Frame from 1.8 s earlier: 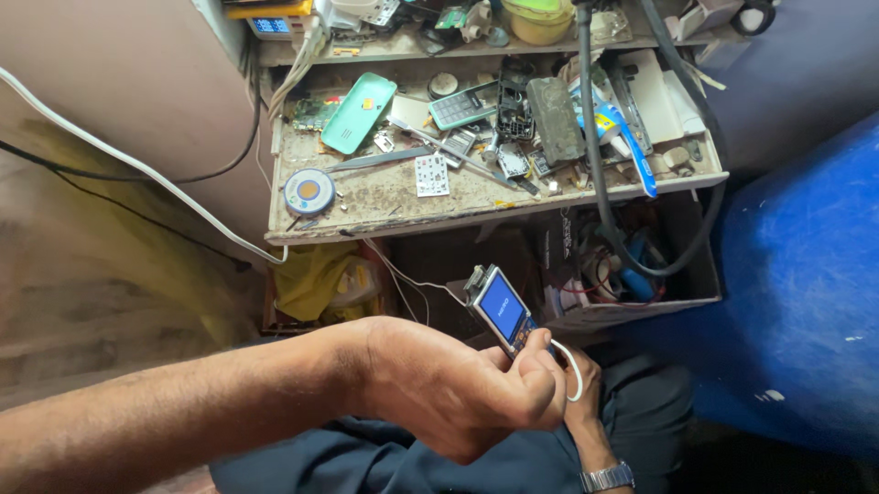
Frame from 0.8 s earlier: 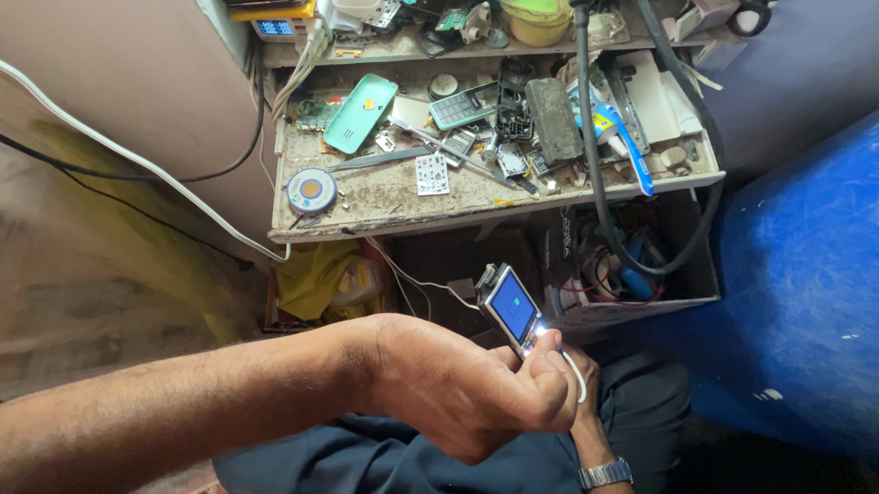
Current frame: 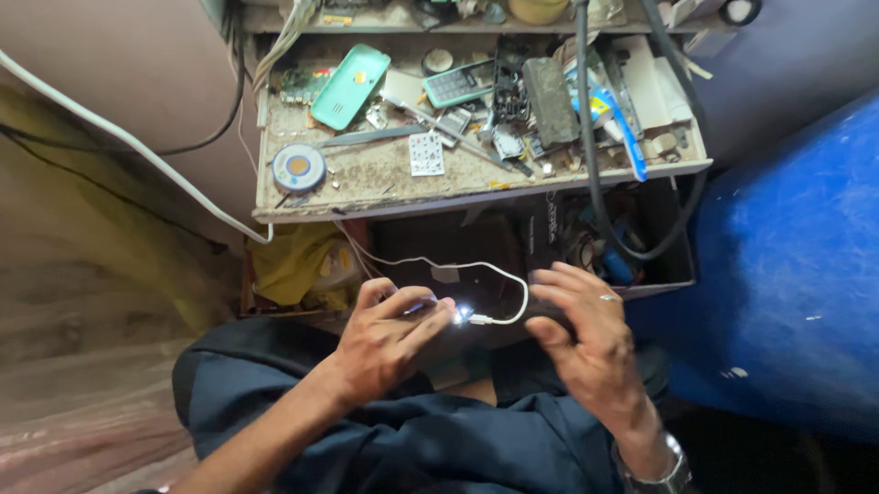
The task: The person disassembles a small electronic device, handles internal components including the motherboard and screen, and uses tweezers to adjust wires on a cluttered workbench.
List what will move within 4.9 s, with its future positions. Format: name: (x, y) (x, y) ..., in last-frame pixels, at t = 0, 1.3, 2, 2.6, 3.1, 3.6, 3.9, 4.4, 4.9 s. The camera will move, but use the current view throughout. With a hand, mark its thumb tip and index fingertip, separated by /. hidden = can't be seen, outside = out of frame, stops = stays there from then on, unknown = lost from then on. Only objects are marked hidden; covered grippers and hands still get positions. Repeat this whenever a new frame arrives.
blue phone motherboard with screen: (419, 303) (396, 286) (420, 306) (359, 158) (370, 167) (336, 177) stops
black phone battery: hidden (401, 312) (427, 329) (489, 289) (479, 282) (427, 265) (410, 264) (402, 262) (410, 231)
metal tweezers: (374, 136) (374, 136) (374, 136) (374, 136) (374, 136) (374, 136) (374, 136) (382, 127) (515, 131)
white charging cable: (494, 269) (422, 265) stops
left hand: (434, 337)/(454, 303) (394, 301)/(392, 282) (406, 307)/(417, 300) (357, 140)/(356, 139) (362, 175)/(367, 143) (443, 285)/(437, 243) (427, 280)/(411, 238) (418, 278)/(403, 235) (430, 243)/(403, 195)
right hand: (532, 321)/(540, 290) (452, 318)/(464, 283) (419, 334)/(441, 305) (500, 293)/(501, 272) (485, 291)/(492, 275) (433, 294)/(439, 271) (425, 167)/(419, 153) (408, 119)/(412, 117) (533, 107)/(530, 108)

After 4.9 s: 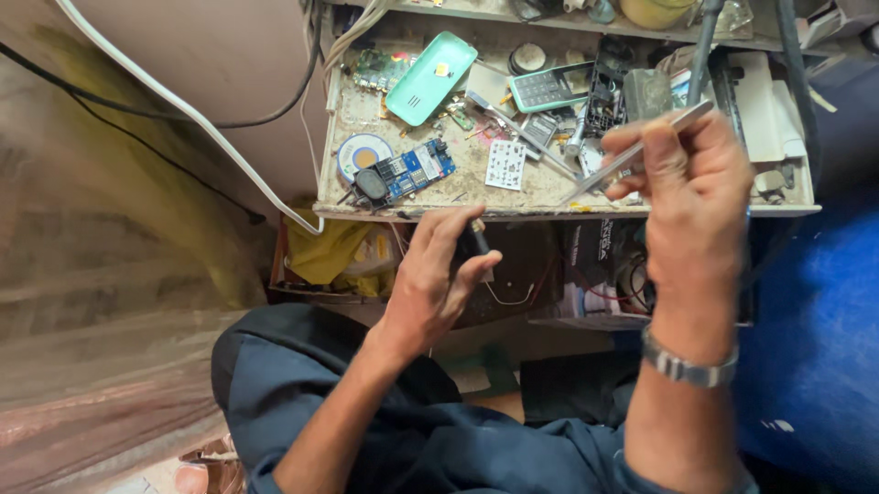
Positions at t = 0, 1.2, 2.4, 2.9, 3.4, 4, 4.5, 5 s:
black phone battery: (475, 242) (462, 227) (460, 236) stops
metal tweezers: (636, 152) (553, 215) (551, 228) stops
left hand: (494, 257)/(475, 202) (470, 229)/(477, 214) (472, 240)/(474, 231) stops
right hand: (657, 124)/(645, 123) (529, 216)/(537, 207) (507, 235)/(527, 218) (503, 235)/(525, 220) (497, 235)/(519, 220) (493, 236)/(514, 222) stops

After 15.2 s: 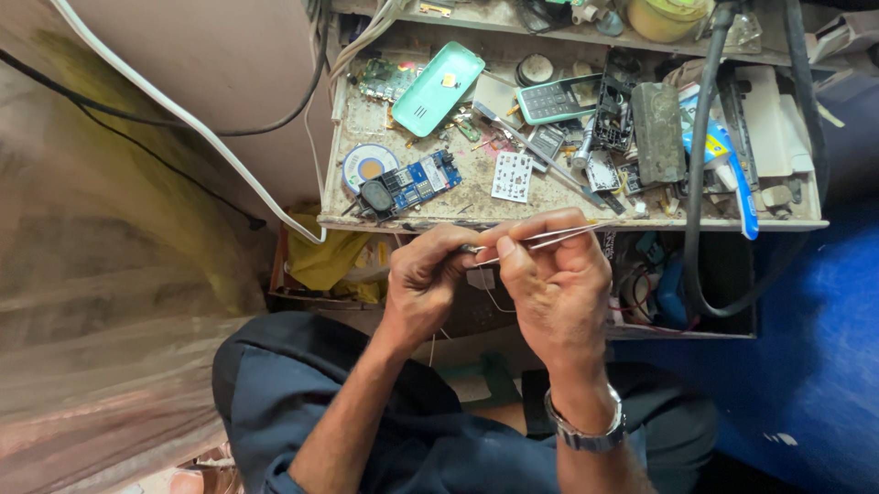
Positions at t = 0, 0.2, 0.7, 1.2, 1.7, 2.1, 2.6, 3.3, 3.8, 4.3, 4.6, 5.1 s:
metal tweezers: (555, 237) (561, 237) (555, 233) (554, 233) (558, 233) (555, 231) (577, 229) (544, 228) (545, 223) stops
right hand: (503, 243)/(516, 235) (499, 244)/(513, 237) (498, 238)/(509, 231) (500, 242)/(514, 234) (502, 240)/(516, 232) (501, 241)/(514, 234) (539, 233)/(553, 221) (493, 237)/(506, 226) (495, 232)/(503, 223) stops

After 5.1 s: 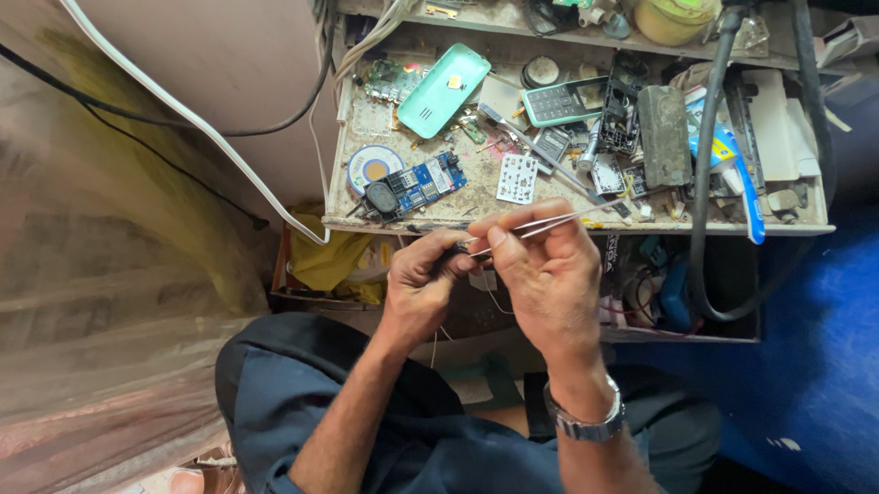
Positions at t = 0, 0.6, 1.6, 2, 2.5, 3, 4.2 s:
blue phone motherboard with screen: (416, 184) (416, 184) (416, 184) (416, 184) (416, 184) (416, 184) (441, 187)
black phone battery: (463, 250) (460, 251) (459, 248) (468, 269) (483, 273) (551, 241) hidden
metal tweezers: (545, 224) (548, 221) (670, 199) (639, 119) (646, 124) stops
white keypad membrane: (516, 178) (516, 178) (516, 178) (516, 178) (516, 178) (516, 178) (545, 153)
left hand: (474, 259)/(480, 248) (471, 260)/(478, 247) (462, 255)/(470, 246) (474, 275)/(485, 251) (482, 288)/(470, 238) (485, 270)/(464, 200) (411, 195)/(444, 159)
right hand: (496, 233)/(504, 226) (492, 233)/(499, 227) (623, 204)/(647, 195) (612, 148)/(653, 129) (529, 244)/(538, 227) (584, 229)/(577, 218) (526, 170)/(549, 160)

